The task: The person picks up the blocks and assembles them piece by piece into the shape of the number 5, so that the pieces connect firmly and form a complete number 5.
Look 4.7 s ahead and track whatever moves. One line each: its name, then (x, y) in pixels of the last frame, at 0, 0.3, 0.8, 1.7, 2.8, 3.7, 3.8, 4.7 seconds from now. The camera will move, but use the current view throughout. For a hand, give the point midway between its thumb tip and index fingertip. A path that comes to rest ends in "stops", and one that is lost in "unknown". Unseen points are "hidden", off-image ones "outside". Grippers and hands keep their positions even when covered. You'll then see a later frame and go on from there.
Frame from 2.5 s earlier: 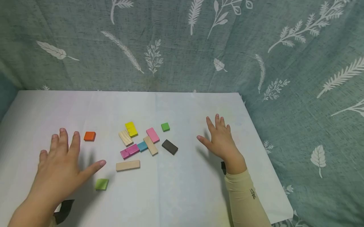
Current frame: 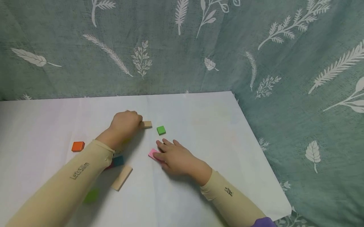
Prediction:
long plain wooden block: (145, 125) (148, 125) (148, 125) (154, 123) (152, 124) stops
small green square block: (161, 130) (163, 127) (162, 125) (167, 122) (164, 122) stops
yellow block: (123, 136) (123, 136) (123, 136) (123, 136) (123, 136) (135, 127) (138, 127) (141, 128)
left hand: (136, 126) (140, 126) (139, 126) (144, 124) (114, 145) (130, 130) (133, 129) (136, 131)
right hand: (154, 156) (157, 133) (159, 126) (163, 125) (155, 148) (155, 131) stops

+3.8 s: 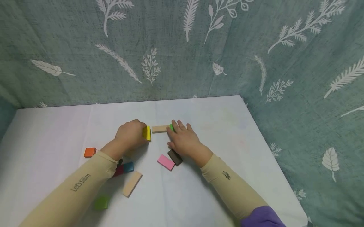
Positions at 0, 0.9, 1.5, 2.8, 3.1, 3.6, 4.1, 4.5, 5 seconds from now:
short striped wooden block: hidden hidden (129, 153) (145, 157) (152, 154) (153, 152) (151, 149) stops
left hand: (142, 134) (145, 136) (120, 148) (141, 158) (148, 154) (147, 155) (145, 155) (146, 155) (140, 153)

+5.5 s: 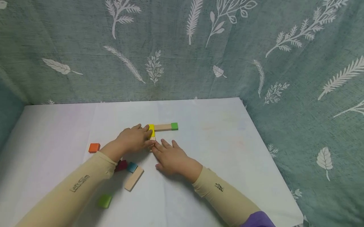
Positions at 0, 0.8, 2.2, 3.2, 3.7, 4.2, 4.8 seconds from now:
long plain wooden block: (134, 178) (134, 178) (134, 178) (165, 152) (165, 148) stops
left hand: (149, 136) (149, 139) (106, 178) (130, 176) (148, 141) stops
right hand: (150, 156) (148, 159) (163, 167) (162, 151) (162, 150) (161, 153) (161, 146)

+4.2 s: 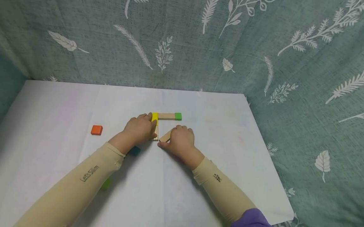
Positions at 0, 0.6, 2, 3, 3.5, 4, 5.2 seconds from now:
right hand: (163, 141) (163, 135) (162, 137) (164, 135) (173, 135) (152, 139) (164, 141)

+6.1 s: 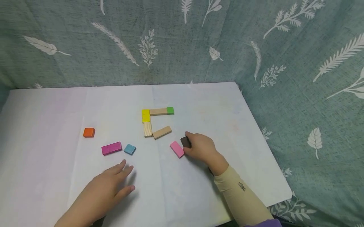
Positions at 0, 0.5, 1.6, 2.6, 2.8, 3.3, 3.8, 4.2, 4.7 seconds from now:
small blue square block: (130, 149) (130, 149) (125, 157) (176, 128) stops
left hand: (130, 177) (125, 171) (83, 171) (104, 173) (108, 171) (109, 174) stops
right hand: (180, 141) (170, 142) (126, 155) (172, 130) (173, 130) (173, 131) (175, 131) (174, 130) (181, 147)

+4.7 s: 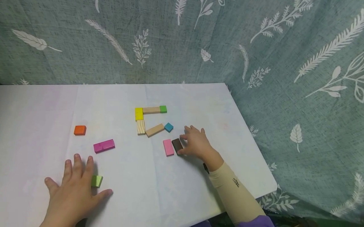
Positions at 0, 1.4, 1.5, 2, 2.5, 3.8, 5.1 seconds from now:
dark brown block: (177, 147) (175, 138) stops
light pink block: (168, 148) (168, 148) (168, 148) (168, 148) (168, 147) (163, 161) (173, 158)
left hand: (99, 173) (100, 176) (100, 176) (105, 174) (163, 155) (164, 155) (174, 152)
right hand: (174, 145) (172, 139) (171, 138) (176, 141) (188, 147) (193, 157) unknown

